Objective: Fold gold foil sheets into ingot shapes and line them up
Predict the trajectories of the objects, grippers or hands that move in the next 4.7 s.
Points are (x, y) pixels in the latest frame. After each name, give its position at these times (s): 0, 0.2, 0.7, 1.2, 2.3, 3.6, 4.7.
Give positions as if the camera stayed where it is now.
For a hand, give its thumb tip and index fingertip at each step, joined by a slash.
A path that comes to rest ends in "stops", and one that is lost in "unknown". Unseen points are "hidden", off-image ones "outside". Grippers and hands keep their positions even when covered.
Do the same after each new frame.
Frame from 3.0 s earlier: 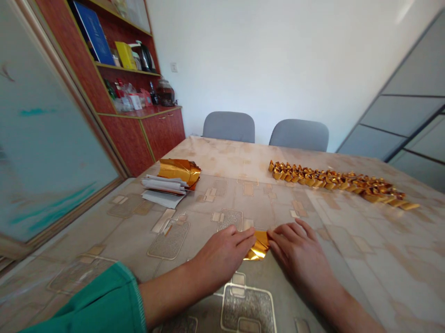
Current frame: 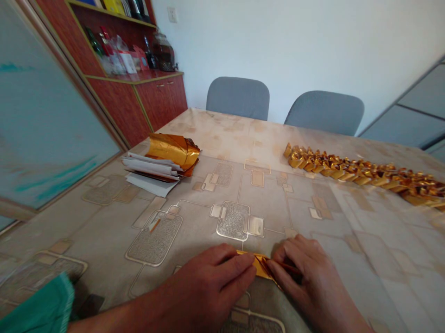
left hand: (240, 295)/(271, 275) (244, 297)/(264, 273) (246, 297)/(265, 275) (241, 294)/(265, 276) outside/(264, 280) (240, 323)/(253, 282) (247, 262)/(246, 257)
right hand: (269, 260)/(277, 272) (269, 259)/(277, 270) (270, 258)/(277, 270) (270, 263)/(267, 267) (275, 324)/(261, 277) (265, 322)/(259, 268) (271, 248)/(272, 259)

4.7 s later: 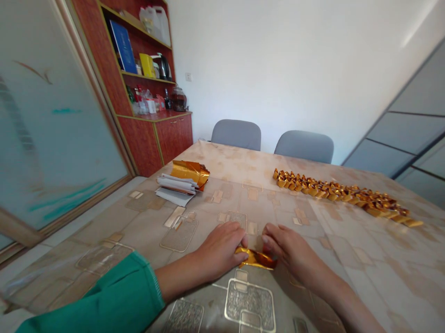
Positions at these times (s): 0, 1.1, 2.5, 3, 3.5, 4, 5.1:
gold foil sheet: (254, 258) (266, 236) (257, 236) (257, 239) (253, 231) (247, 224) (252, 230)
left hand: (245, 253)/(245, 250) (252, 234)/(248, 242) (262, 239)/(253, 239) (261, 240)/(253, 240) (254, 233)/(250, 232) (257, 235)/(248, 234) (259, 240)/(255, 242)
right hand: (262, 241)/(263, 250) (280, 223)/(276, 231) (264, 234)/(265, 245) (270, 227)/(264, 229) (259, 253)/(252, 250) (261, 239)/(260, 244) (254, 242)/(259, 251)

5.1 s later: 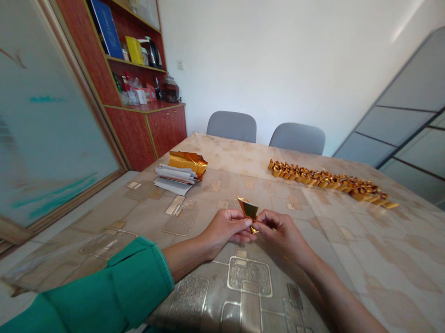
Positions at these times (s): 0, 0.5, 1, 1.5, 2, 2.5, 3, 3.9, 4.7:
gold foil sheet: (250, 214) (248, 211) (247, 213) (246, 209) (245, 207) (245, 206) (245, 207) (247, 207) (253, 211)
left hand: (257, 221)/(253, 224) (255, 217)/(252, 219) (256, 218)/(253, 219) (255, 217)/(253, 216) (253, 214)/(253, 214) (253, 212)/(251, 212) (252, 212)/(250, 213) (251, 211)/(240, 205) (249, 219)/(254, 214)
right hand: (252, 223)/(257, 231) (258, 216)/(257, 222) (253, 218)/(256, 224) (258, 216)/(261, 219) (263, 215)/(265, 211) (260, 214)/(260, 221) (257, 215)/(260, 225) (260, 211)/(262, 223) (262, 207)/(263, 227)

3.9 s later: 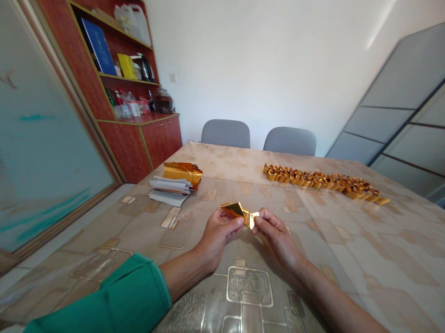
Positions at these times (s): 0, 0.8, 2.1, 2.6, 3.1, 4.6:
gold foil sheet: (243, 215) (249, 217) (247, 232) (246, 227) (247, 227) (248, 218)
left hand: (246, 218)/(236, 213) (246, 226)/(250, 221) (245, 224)/(242, 222) (246, 225)/(238, 223) (246, 225)/(239, 224) (251, 223)/(248, 227)
right hand: (255, 217)/(258, 230) (257, 213)/(260, 233) (251, 237)/(239, 233) (252, 238)/(243, 237) (250, 239)/(244, 235) (253, 219)/(258, 229)

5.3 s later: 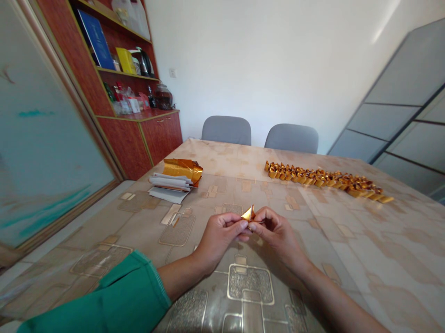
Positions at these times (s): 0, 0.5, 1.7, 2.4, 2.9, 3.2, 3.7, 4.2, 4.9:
left hand: (253, 222)/(249, 226) (253, 223)/(247, 228) (253, 222)/(245, 223) (251, 224)/(242, 224) (248, 223)/(240, 221) (251, 226)/(243, 224) (249, 226)/(241, 225) (252, 222)/(245, 220) (248, 216)/(245, 222)

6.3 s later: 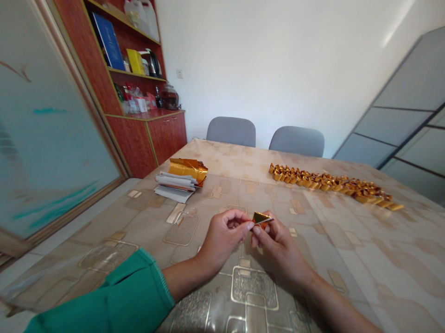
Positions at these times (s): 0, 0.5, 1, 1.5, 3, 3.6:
gold foil sheet: (261, 219) (261, 228) (263, 234) (261, 229) (258, 234) (255, 235)
left hand: (253, 223)/(250, 225) (257, 224)/(252, 227) (260, 232)/(251, 233) (260, 233)/(258, 233) (256, 233)/(254, 217) (262, 231)/(253, 221)
right hand: (254, 226)/(255, 232) (270, 218)/(255, 227) (265, 229)/(259, 237) (265, 227)/(261, 236) (265, 227)/(262, 232) (260, 228)/(256, 233)

